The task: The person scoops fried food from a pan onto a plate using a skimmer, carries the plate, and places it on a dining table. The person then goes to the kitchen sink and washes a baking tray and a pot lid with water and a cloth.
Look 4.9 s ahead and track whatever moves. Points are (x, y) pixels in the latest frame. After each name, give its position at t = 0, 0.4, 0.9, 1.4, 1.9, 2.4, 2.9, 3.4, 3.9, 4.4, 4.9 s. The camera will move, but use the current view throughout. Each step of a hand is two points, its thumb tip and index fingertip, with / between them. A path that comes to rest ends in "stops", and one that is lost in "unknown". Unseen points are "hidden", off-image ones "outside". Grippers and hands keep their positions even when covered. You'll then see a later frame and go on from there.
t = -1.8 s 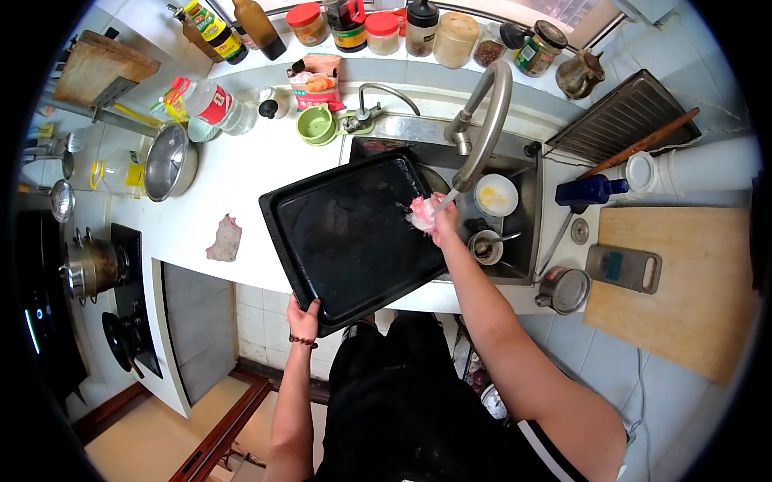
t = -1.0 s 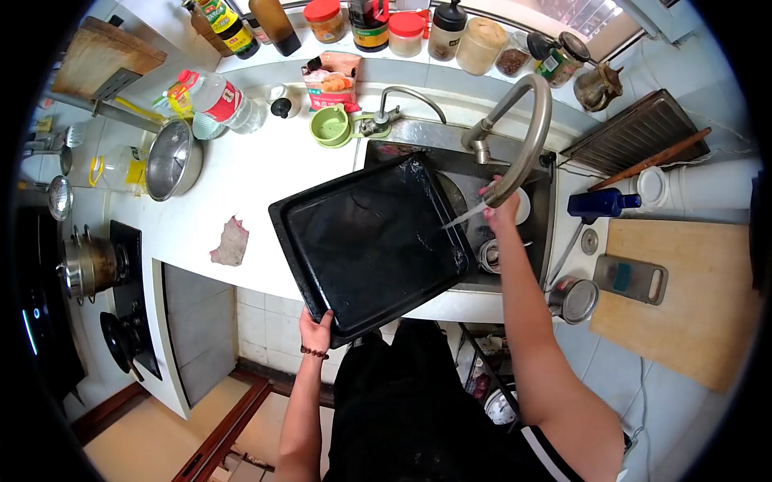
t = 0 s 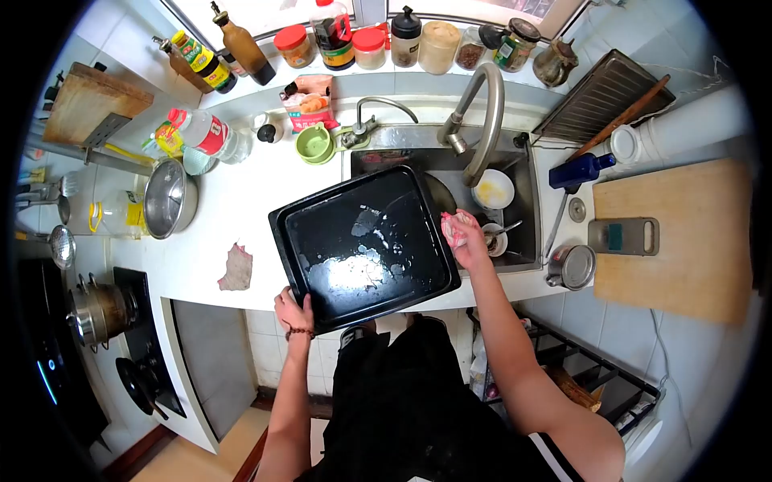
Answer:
black baking tray: (362, 247) (361, 243) (361, 243) (361, 243) (361, 243) (364, 251) (413, 252) (466, 257) (499, 260) (552, 252) (578, 226)
pink and white dishcloth: (454, 229) (463, 205) (462, 221) (462, 235) (461, 248) (449, 260) (500, 272) (548, 301) (582, 296) (632, 256) (636, 191)
left hand: (306, 294)/(290, 290) (456, 192)/(467, 197) (433, 184)/(446, 197) (494, 189)/(489, 204) (347, 257)/(339, 255) (296, 291)/(295, 296) (330, 277)/(329, 286) (380, 256)/(373, 257) (413, 256)/(404, 255) (465, 267)/(462, 270) (508, 264)/(507, 273)
right hand: (454, 219)/(457, 210) (468, 179)/(468, 187) (438, 206)/(435, 204) (500, 211)/(494, 200) (454, 230)/(454, 227) (441, 239)/(449, 242) (490, 247)/(497, 254) (544, 274)/(546, 278) (578, 269)/(583, 273) (625, 227)/(628, 236) (632, 160)/(635, 168)

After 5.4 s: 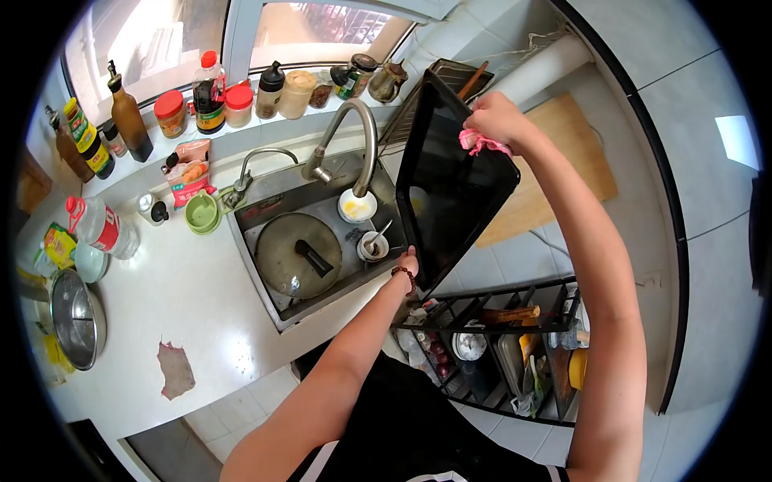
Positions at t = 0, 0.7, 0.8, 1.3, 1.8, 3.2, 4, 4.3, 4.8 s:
black baking tray: (452, 184) (451, 192) (458, 199) (551, 198) (594, 186) (520, 172) (503, 175) (502, 174) (496, 181)
pink and white dishcloth: (480, 142) (504, 162) (528, 173) (637, 215) (650, 211) (573, 174) (553, 176) hidden hidden
left hand: (409, 246)/(412, 254) (394, 249)/(393, 253) (393, 249)/(395, 254) (458, 234)/(452, 239) (508, 205)/(504, 196) (509, 194)/(512, 174) (509, 195)/(514, 174) (510, 192)/(516, 171) (428, 207)/(449, 214)
right hand: (472, 122)/(479, 126) (489, 143)/(496, 146) (508, 155)/(524, 158) (608, 195)/(620, 201) (632, 193)/(636, 196) (561, 168)/(564, 167) (546, 171)/(551, 168) (550, 171)/(552, 167) (446, 212)/(444, 210)

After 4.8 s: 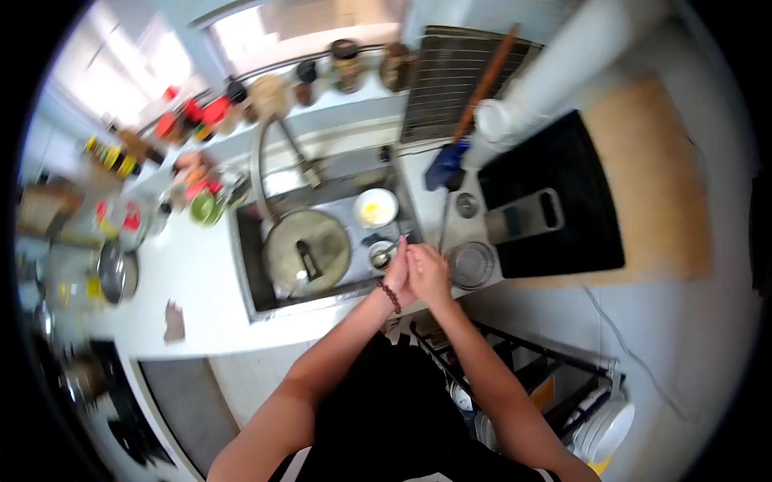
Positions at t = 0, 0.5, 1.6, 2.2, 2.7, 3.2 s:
glass pot lid with black handle: (308, 252) (308, 252) (299, 253) (306, 238) (281, 255) (204, 282)
left hand: (399, 238)/(434, 251) (288, 252)/(301, 254) (237, 296)/(231, 290) (256, 291)/(255, 286) (222, 330)/(221, 329) (177, 336)/(170, 324)
right hand: (411, 252)/(411, 248) (274, 256)/(282, 261) (301, 254)/(310, 249) (320, 251)/(327, 253) (294, 271)/(289, 264) (203, 310)/(197, 296)

